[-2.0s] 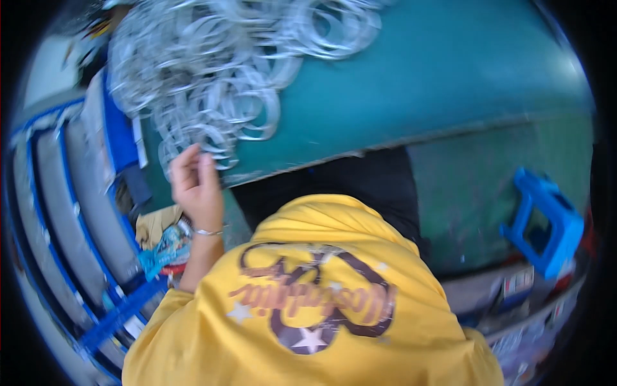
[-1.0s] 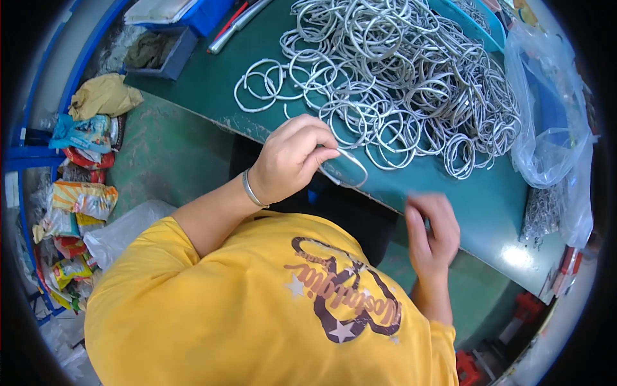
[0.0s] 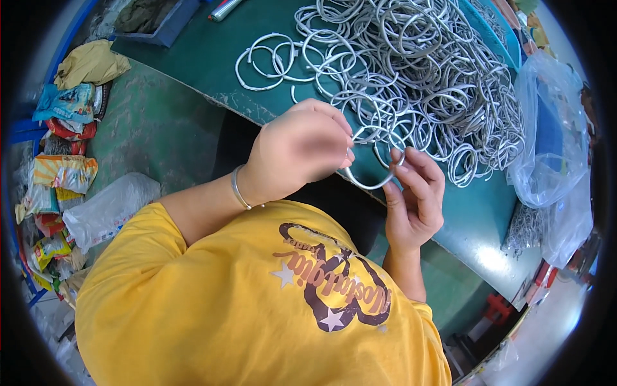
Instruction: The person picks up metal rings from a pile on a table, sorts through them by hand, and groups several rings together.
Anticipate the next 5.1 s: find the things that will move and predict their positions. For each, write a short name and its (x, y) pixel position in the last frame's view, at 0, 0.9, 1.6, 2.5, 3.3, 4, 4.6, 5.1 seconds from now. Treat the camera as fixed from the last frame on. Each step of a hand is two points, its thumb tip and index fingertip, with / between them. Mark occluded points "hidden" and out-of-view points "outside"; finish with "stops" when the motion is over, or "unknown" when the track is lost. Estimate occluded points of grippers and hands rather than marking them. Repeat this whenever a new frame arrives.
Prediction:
bunch of silver metal rings: (371, 157) (295, 166) (302, 170) (310, 179) (318, 159) (320, 161) (307, 163) (295, 159)
silver metal ring: hidden (366, 121) (377, 159) (366, 144) hidden hidden hidden hidden
silver metal ring: hidden hidden hidden hidden (364, 113) (369, 147) (380, 143) hidden
left hand: (338, 158)/(345, 144) (338, 152)/(327, 124) (347, 152)/(343, 138) (344, 158)/(355, 147) (346, 142)/(348, 100) (353, 140)/(351, 107) (343, 137)/(354, 106) (327, 137)/(322, 120)
right hand: (387, 177)/(396, 166) (390, 125)/(396, 121) (387, 167)/(401, 154) outside (381, 119)/(388, 114) (379, 163)/(386, 152) (389, 168)/(398, 164) (379, 106)/(378, 93)

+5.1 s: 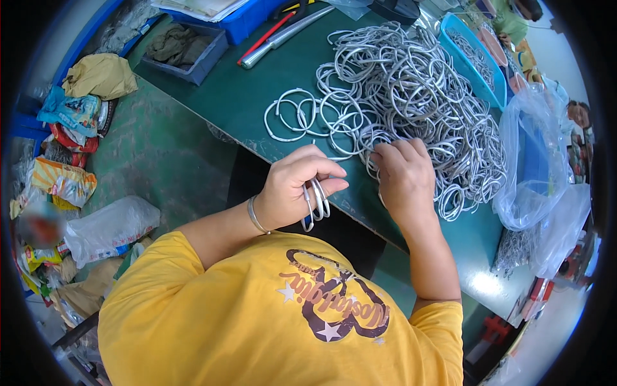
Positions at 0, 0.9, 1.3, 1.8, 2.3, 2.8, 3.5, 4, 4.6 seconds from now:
bunch of silver metal rings: (315, 203) (339, 217) (349, 201) (315, 201) (312, 203) (298, 187) (316, 213) (330, 220) (287, 188)
silver metal ring: hidden (403, 168) (396, 185) (383, 185) (380, 193) hidden hidden hidden hidden
silver metal ring: hidden hidden hidden hidden hidden (364, 179) (368, 201) (381, 218) hidden
left hand: (341, 185)/(339, 172) (355, 201)/(368, 191) (363, 189)/(368, 169) (367, 176)/(368, 181) (366, 173)/(370, 183) (324, 150)/(331, 145) (351, 209)/(357, 194) (370, 204)/(383, 189) (322, 169)/(311, 155)
right hand: (382, 157)/(382, 146) (424, 178)/(417, 173) (411, 198)/(411, 192) (400, 204)/(411, 192) (403, 200)/(401, 184) (366, 206)/(368, 191) (377, 209)/(383, 195) (386, 195)/(376, 191) (350, 145)/(346, 137)

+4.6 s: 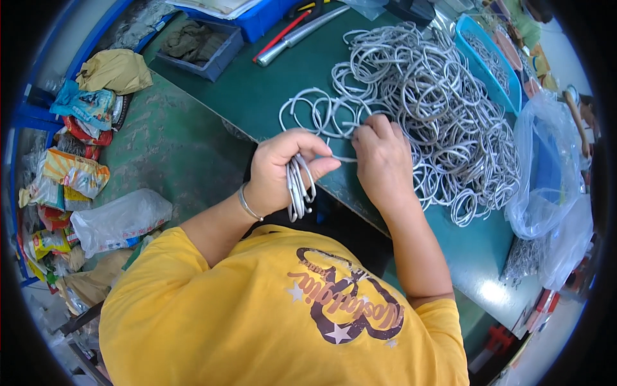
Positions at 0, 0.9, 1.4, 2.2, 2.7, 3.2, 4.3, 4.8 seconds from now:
bunch of silver metal rings: (300, 185) (336, 197) (345, 203) (346, 203) (347, 205) (343, 200) (321, 198) (331, 196)
silver metal ring: hidden (373, 185) (382, 193) (380, 193) (386, 204) hidden hidden hidden
open silver metal ring: hidden hidden hidden hidden hidden hidden (368, 177) (364, 191)
left hand: (336, 168)/(325, 154) (352, 181)/(358, 163) (357, 186)/(364, 178) (363, 192)/(365, 181) (358, 190)/(366, 183) (353, 184)/(353, 175) (339, 183)/(340, 147) (342, 174)/(347, 167)
right hand: (364, 145)/(361, 137) (391, 192)/(400, 182) (395, 199)/(403, 196) (393, 200)/(399, 195) (390, 206)/(397, 201) (464, 154)/(465, 149) (388, 182)/(391, 181) (369, 206)/(379, 194)

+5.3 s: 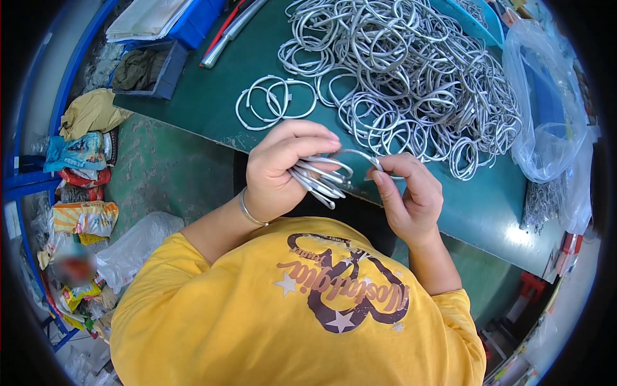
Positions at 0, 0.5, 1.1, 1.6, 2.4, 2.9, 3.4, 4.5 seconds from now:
bunch of silver metal rings: (320, 179) (317, 186) (309, 187) (312, 206) (305, 186) (306, 187) (324, 199) (314, 196)
left hand: (335, 160)/(334, 145) (334, 165)/(330, 154) (327, 160)/(328, 151) (339, 180)/(338, 169) (341, 149)/(349, 158) (346, 152)/(353, 161) (345, 173)/(353, 159) (344, 163)/(349, 167)
right hand: (374, 172)/(378, 165) (369, 176)/(371, 167) (375, 168)/(368, 158) (375, 165)/(372, 157) (381, 164)/(373, 147) (382, 153)/(384, 143) (373, 162)/(374, 150) (373, 165)/(371, 153)

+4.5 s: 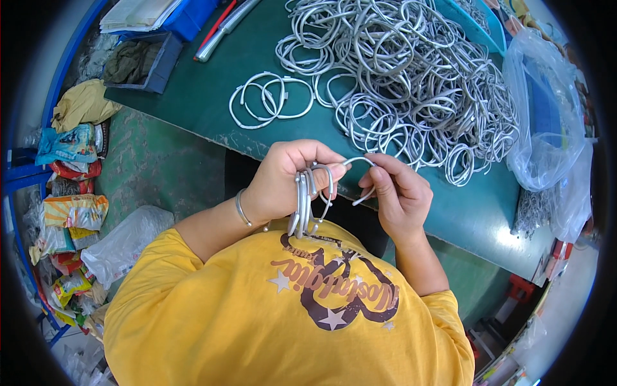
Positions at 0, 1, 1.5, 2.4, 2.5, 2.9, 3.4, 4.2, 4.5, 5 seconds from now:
bunch of silver metal rings: (308, 199) (310, 178) (310, 186) (290, 177) (294, 178) (301, 184) (287, 174) (251, 145) (270, 143) (256, 141)
open silver metal ring: (360, 179) (421, 140) (505, 8) hidden hidden hidden hidden hidden hidden hidden
silver metal ring: (288, 98) (288, 98) (288, 98) (328, 138) (330, 144) (342, 158) (351, 147) hidden hidden hidden
silver metal ring: (263, 96) (263, 96) (263, 96) (263, 96) (263, 96) (263, 96) (263, 96) (305, 110) (307, 110) (314, 106)
left hand: (341, 166)/(345, 170) (330, 165)/(328, 143) (333, 172)/(330, 155) (303, 149)/(303, 140) (303, 151)/(304, 141) (309, 160)/(315, 149) (307, 150)/(301, 136) (279, 125)/(259, 101) (288, 125)/(291, 103) (286, 127)/(269, 99)
right hand: (370, 169)/(368, 157) (417, 136)/(418, 127) (502, 18)/(497, 7) (355, 177)/(347, 161) (352, 180)/(345, 170) (370, 162)/(367, 154) (377, 160)/(387, 149) (321, 90)/(328, 80) (327, 111)/(337, 99) (344, 112)/(341, 106)

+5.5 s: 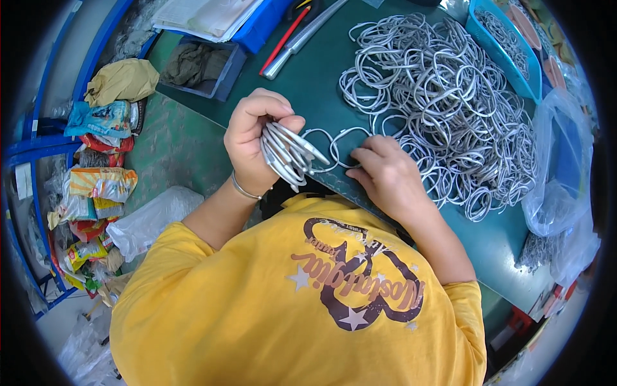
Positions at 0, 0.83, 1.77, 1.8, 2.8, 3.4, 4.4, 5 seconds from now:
bunch of silver metal rings: (290, 154) (326, 175) (315, 181) (310, 180) (317, 182) (318, 173) (305, 171) (334, 168)
silver metal ring: (316, 151) (352, 162) (349, 179) (338, 178) (351, 164) (369, 157) hidden hidden
silver metal ring: hidden hidden hidden hidden hidden hidden (375, 134) (375, 150)
left hand: (305, 124)/(285, 111) (344, 164)/(349, 149) (338, 164)/(338, 148) (334, 163)/(334, 147) (340, 164)/(345, 151) (344, 152)/(341, 132) (328, 155)/(324, 136) (353, 145)/(350, 134)
right hand: (359, 169)/(360, 156) (370, 168)/(372, 153) (346, 165)/(338, 173) (339, 167)/(333, 176) (374, 149)/(366, 161) (387, 154)/(383, 149) (382, 149)/(384, 144) (384, 157)/(391, 145)

